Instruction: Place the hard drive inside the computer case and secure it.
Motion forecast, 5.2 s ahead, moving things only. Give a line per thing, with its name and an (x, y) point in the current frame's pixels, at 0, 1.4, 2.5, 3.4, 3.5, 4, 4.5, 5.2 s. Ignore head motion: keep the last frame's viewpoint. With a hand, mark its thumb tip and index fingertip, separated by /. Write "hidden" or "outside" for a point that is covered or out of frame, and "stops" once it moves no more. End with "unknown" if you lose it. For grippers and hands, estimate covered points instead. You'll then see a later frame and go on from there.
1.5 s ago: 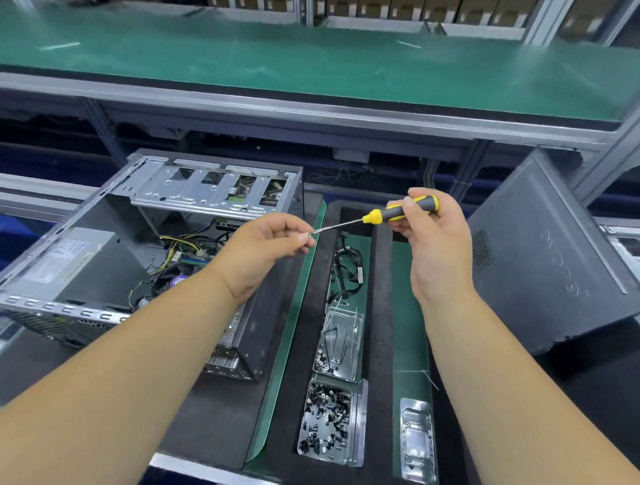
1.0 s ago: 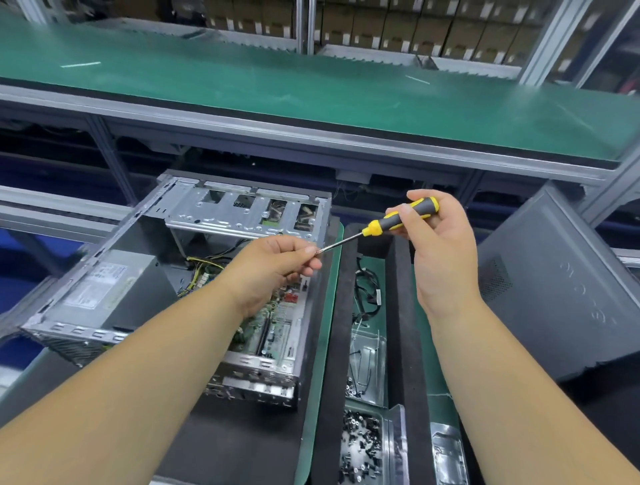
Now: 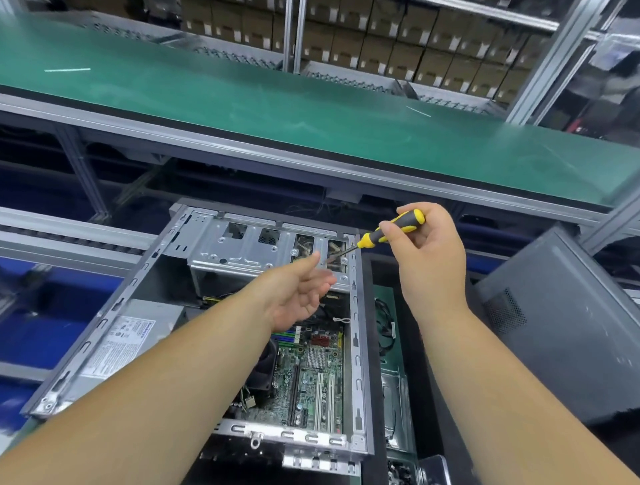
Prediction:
yellow and black screwdriver: (381, 235) (365, 234) (362, 237) stops
small silver screw: (328, 261) (345, 277) stops
left hand: (323, 256)/(331, 278) (321, 294)/(318, 298) stops
right hand: (386, 222)/(398, 212) (361, 221)/(365, 204) (358, 216)/(348, 196) (350, 204)/(357, 212) (355, 206)/(354, 214) (359, 212)/(354, 202) (349, 209)/(361, 225) (353, 209)/(351, 212)

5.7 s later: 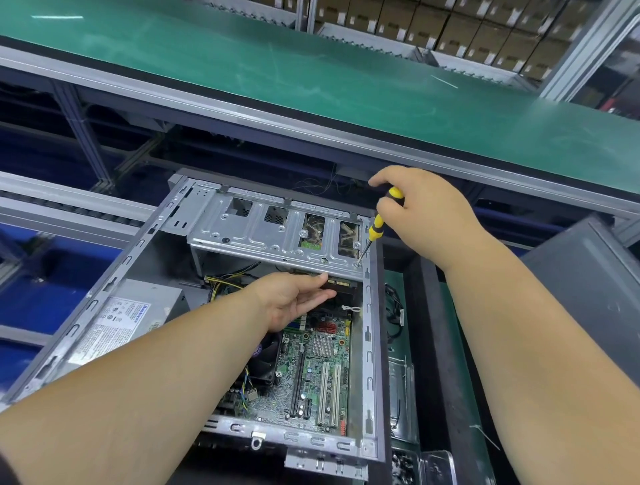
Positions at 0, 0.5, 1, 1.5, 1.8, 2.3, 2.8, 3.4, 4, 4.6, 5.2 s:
yellow and black screwdriver: (379, 223) (380, 225) (376, 223) (376, 224) (378, 225) (377, 228) (416, 235) (465, 336) (434, 397) (422, 402) (469, 361)
left hand: (329, 280)/(327, 284) (329, 281)/(327, 284) (330, 281)/(328, 284) (330, 281)/(327, 284) (330, 281)/(328, 284) (332, 279)/(325, 285) (316, 272)/(309, 290) (433, 341)/(433, 347) (432, 366)/(417, 363) (426, 355)/(413, 358) (427, 353)/(430, 345)
right hand: (383, 192)/(371, 180) (375, 192)/(372, 191) (368, 198)/(396, 206) (369, 204)/(385, 208) (375, 208)/(390, 206) (373, 210)/(388, 206) (420, 226)/(431, 226) (468, 331)/(475, 331) (431, 388)/(437, 387) (416, 396)/(423, 390) (470, 344)/(477, 351)

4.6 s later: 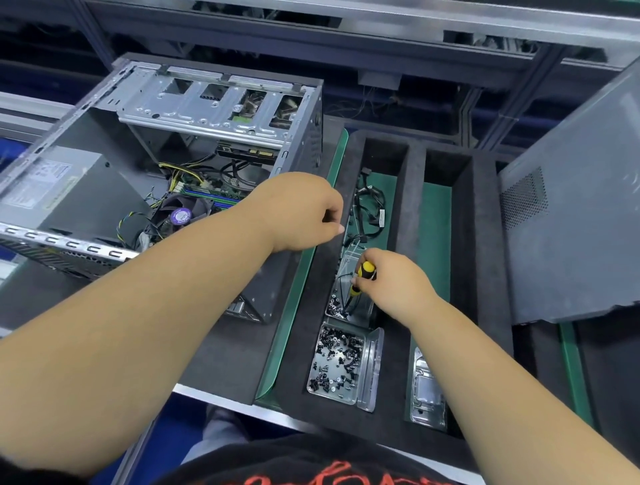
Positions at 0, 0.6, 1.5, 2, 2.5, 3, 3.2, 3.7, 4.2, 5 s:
yellow and black screwdriver: (360, 282) (396, 232) (431, 172) (398, 239) (415, 186) (376, 67) (323, 49) (208, 13) outside (208, 22)
small silver screw: hidden (355, 267) (358, 209) (370, 265) (369, 212) (288, 111) (240, 96) (159, 77) (123, 32) (179, 83)
left hand: (342, 223)/(329, 226) (340, 219)/(350, 214) (346, 214)/(343, 215) (342, 206)/(344, 215) (340, 191)/(350, 192) (287, 130)/(304, 140) (250, 106)/(264, 122) (172, 81)/(182, 95) (161, 49)/(158, 52) (194, 88)/(206, 100)
right hand: (354, 276)/(363, 272) (399, 214)/(407, 222) (453, 142)/(454, 158) (396, 226)/(403, 229) (426, 167)/(428, 172) (415, 30)/(413, 25) (357, 3)/(357, 2) outside outside outside

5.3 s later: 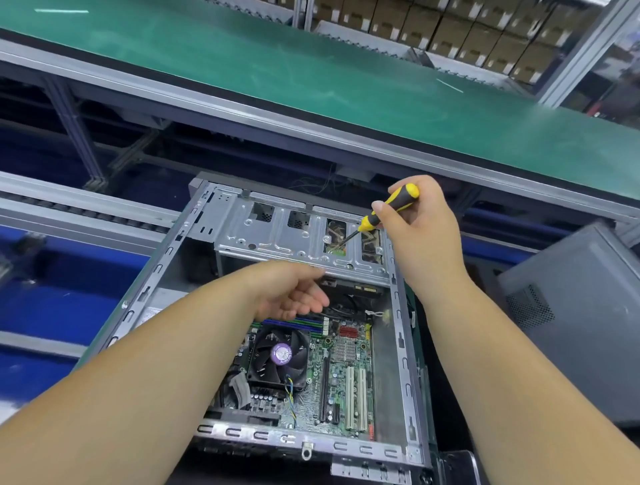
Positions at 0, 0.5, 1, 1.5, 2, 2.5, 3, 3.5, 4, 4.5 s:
yellow and black screwdriver: (378, 216) (358, 216) (350, 214) (348, 213) (349, 212) (343, 214) (347, 215) (346, 213) (346, 212) (340, 214)
small silver screw: (338, 247) (327, 257) stops
left hand: (322, 271)/(325, 305) (330, 272)/(326, 277) stops
right hand: (378, 201)/(391, 195) (356, 202)/(365, 192) (345, 202)/(351, 186) (338, 201)/(346, 182) (344, 202)/(343, 172) (339, 203)/(335, 171) (336, 198)/(340, 166) (344, 204)/(343, 151) (343, 209)/(355, 142) (337, 211)/(332, 175)

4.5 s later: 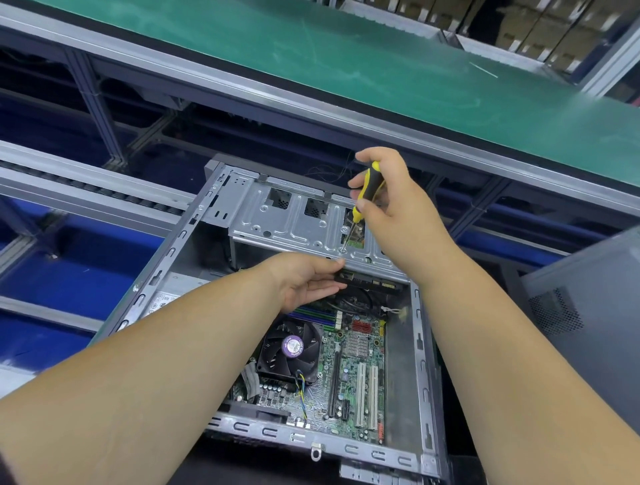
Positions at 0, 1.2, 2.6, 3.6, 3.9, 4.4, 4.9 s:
yellow and black screwdriver: (363, 204) (376, 202) (368, 206) stops
right hand: (359, 200)/(357, 161) (399, 157)/(377, 166) (391, 169)/(364, 169) (382, 163)/(368, 172) (378, 170)/(369, 172) (369, 176)/(371, 177) (377, 171)/(370, 169)

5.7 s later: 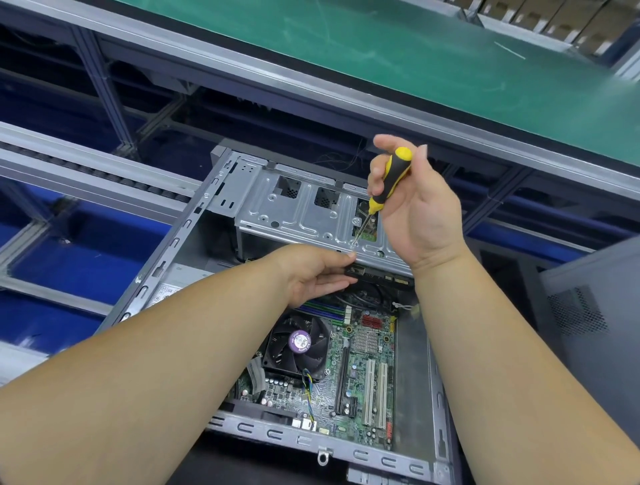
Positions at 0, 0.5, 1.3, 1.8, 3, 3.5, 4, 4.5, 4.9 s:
yellow and black screwdriver: (381, 196) (382, 199) (388, 199) (531, 242) (480, 356) (521, 349) (614, 302) (625, 303) (620, 298)
small silver screw: hidden hidden hidden hidden hidden hidden (542, 333) (549, 334) (530, 325)
left hand: (356, 259)/(352, 265) (357, 259)/(352, 265) (358, 259)/(353, 265) (348, 251)/(342, 274) (476, 357)/(471, 355) (476, 352)/(481, 350) (550, 366)/(553, 332) (541, 341)/(559, 340) (513, 328)/(534, 333)
right hand: (416, 148)/(377, 147) (392, 161)/(399, 164) (393, 166)/(401, 183) (572, 208)/(557, 229) (470, 354)/(484, 355) (519, 329)/(527, 339) outside outside outside

